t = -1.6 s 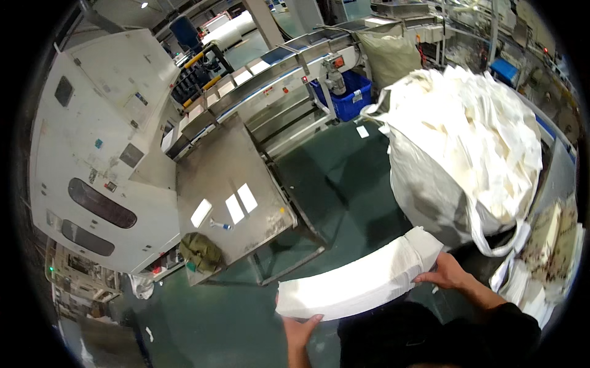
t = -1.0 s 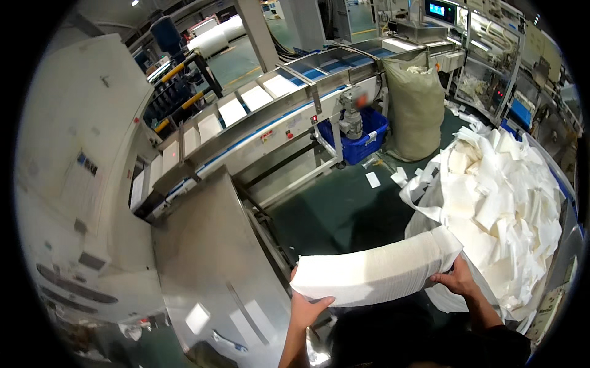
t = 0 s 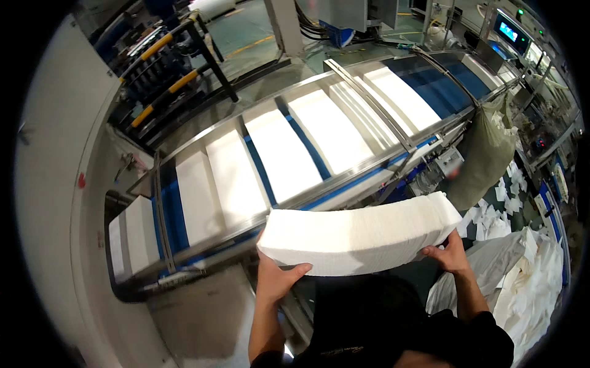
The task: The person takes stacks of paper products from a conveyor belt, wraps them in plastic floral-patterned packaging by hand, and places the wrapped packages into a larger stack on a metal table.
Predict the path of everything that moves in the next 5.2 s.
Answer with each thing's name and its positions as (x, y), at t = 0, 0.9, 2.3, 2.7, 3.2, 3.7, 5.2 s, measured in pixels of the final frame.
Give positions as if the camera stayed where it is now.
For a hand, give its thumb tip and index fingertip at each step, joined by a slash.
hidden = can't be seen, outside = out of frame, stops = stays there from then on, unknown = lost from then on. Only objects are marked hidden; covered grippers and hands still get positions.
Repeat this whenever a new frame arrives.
long white tissue stack: (360, 239) (250, 160) (224, 174) (211, 187) (207, 198) (244, 180) hidden
left hand: (311, 266)/(272, 228) (211, 156)/(208, 137) (191, 153)/(194, 140) (183, 168)/(187, 156) (183, 180)/(183, 171) (226, 162)/(231, 142) (483, 240)/(483, 228)
right hand: (422, 250)/(433, 219) (297, 185)/(328, 169) (248, 193)/(277, 184) (231, 206)/(255, 194) (224, 206)/(248, 205) (261, 230)/(282, 227) (407, 356)/(407, 354)

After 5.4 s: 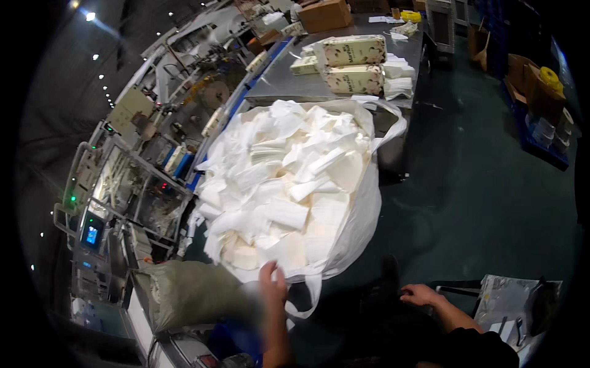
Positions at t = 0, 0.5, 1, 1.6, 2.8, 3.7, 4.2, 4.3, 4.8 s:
floral plastic tissue wrapper: hidden hidden (343, 43) (343, 43) (377, 34) (401, 32) (409, 17) stops
left hand: (278, 271)/(273, 265) (419, 138)/(418, 133) (390, 69)/(388, 62) (375, 51)/(371, 45) (397, 43)/(397, 43) (411, 38)/(407, 31) (406, 22)/(402, 21) (407, 22)/(403, 23) (412, 26)/(408, 26)
right hand: (401, 299)/(403, 290) (465, 235)/(467, 236) (463, 126)/(463, 127) (429, 74)/(427, 77) (419, 47)/(417, 49) (409, 34)/(405, 35) (409, 16)/(403, 16) (409, 16)/(404, 17) (415, 22)/(415, 24)

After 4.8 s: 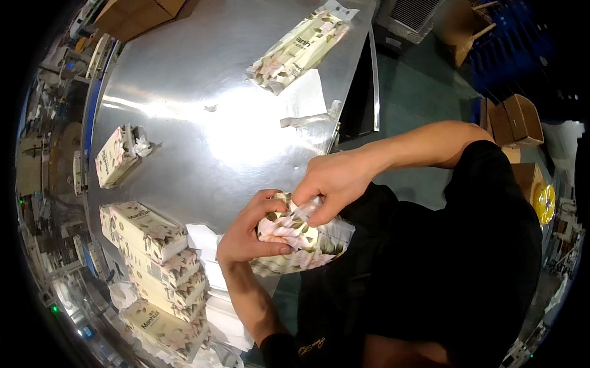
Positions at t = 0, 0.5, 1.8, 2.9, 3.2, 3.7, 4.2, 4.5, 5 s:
floral plastic tissue wrapper: (300, 241) (288, 243) (284, 242) (229, 188) (232, 208) (234, 219) stops
left hand: (288, 254)/(286, 211) (266, 254)/(258, 213) (269, 249)/(256, 208) (187, 218)/(168, 225) (196, 242)/(194, 252) (244, 229)/(235, 222) (302, 187)/(282, 178) (301, 185)/(281, 179) (295, 189)/(277, 185)
right hand: (318, 224)/(319, 208) (397, 211)/(398, 200) (377, 196)/(385, 186) (200, 164)/(192, 154) (255, 171)/(249, 158) (281, 184)/(281, 175) (298, 185)/(292, 184) (297, 185)/(287, 180) (293, 189)/(286, 184)

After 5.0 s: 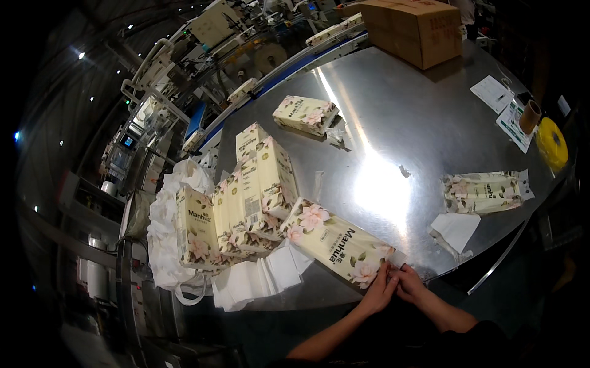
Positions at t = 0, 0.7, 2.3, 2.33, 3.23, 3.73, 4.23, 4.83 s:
floral plastic tissue wrapper: (339, 245) (406, 284) (433, 176) stops
long white tissue stack: hidden (326, 234) (348, 239) (349, 239) (366, 287) (371, 271) (369, 273) (366, 275)
left hand: (397, 277)/(388, 262) (387, 278)/(381, 259) (316, 216)/(314, 214) (318, 216)/(315, 214) (302, 291)/(305, 284) (330, 302)/(315, 267) (332, 274)/(326, 255) (330, 282)/(310, 261)
right hand: (391, 274)/(391, 267) (464, 304)/(465, 302) (385, 258)/(392, 250) (383, 257)/(391, 248) (418, 284)/(421, 261) (413, 301)/(430, 252) (408, 280)/(423, 255) (408, 282)/(428, 253)

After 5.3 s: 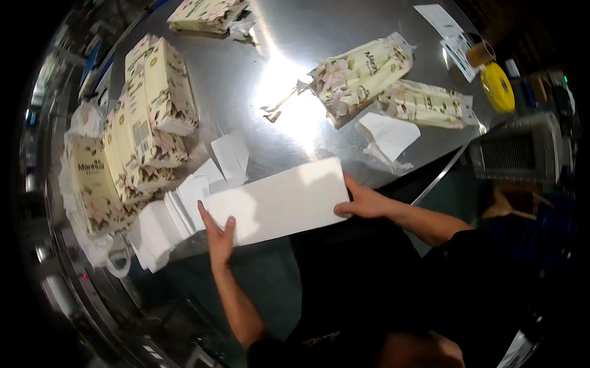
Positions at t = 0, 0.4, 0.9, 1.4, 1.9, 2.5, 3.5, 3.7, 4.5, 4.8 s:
long white tissue stack: (277, 201) (284, 211) (274, 212) (264, 212) (265, 210) (266, 209) (279, 211) (273, 208) (280, 207) (268, 199)
small wad of white tissues: hidden (199, 193) (199, 193) (199, 193) (193, 202) (191, 205) (225, 145) (239, 145) (241, 165) (211, 117)
left hand: (231, 219)/(199, 203) (239, 208)/(220, 197) (249, 199)/(223, 185) (247, 197)/(222, 185) (249, 197)/(220, 183) (248, 196)/(219, 183) (209, 206)/(203, 199) (226, 208)/(196, 198) (236, 199)/(203, 186) (222, 190)/(204, 182)
right hand: (338, 210)/(336, 169) (363, 220)/(345, 200) (208, 179)/(190, 186) (167, 215)/(153, 228) (165, 221)/(161, 227) (165, 225)/(163, 224) (223, 152)/(215, 144) (228, 170)/(207, 146) (232, 190)/(208, 175) (195, 144)/(183, 133)

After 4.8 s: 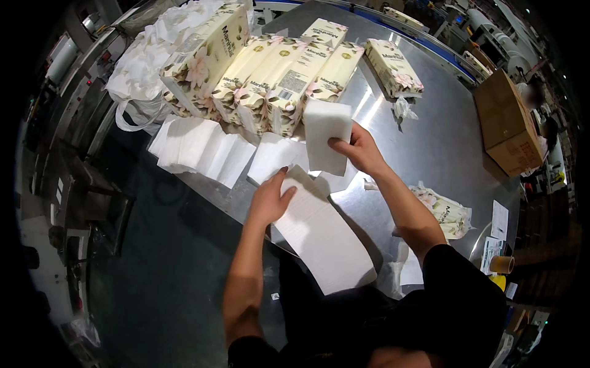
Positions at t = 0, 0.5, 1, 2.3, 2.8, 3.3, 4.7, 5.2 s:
long white tissue stack: (321, 232) (323, 232) (319, 231) (333, 236) (328, 233) (345, 233) (306, 257) (303, 254)
small wad of white tissues: (327, 134) (405, 271) (375, 272) (375, 271) (370, 268) (386, 263) (375, 293) (368, 284)
left hand: (292, 189)/(283, 168) (291, 182)/(282, 172) (279, 179)/(274, 168) (273, 173)/(265, 169) (273, 176)/(266, 172) (277, 208)/(274, 174) (248, 232)/(251, 210) (235, 221)/(238, 203)
right hand: (330, 147)/(328, 129) (415, 271)/(403, 263) (366, 280)/(364, 279) (379, 257)/(393, 244) (370, 256)/(387, 249) (361, 275)/(391, 257) (350, 300)/(376, 280) (350, 290)/(377, 267)

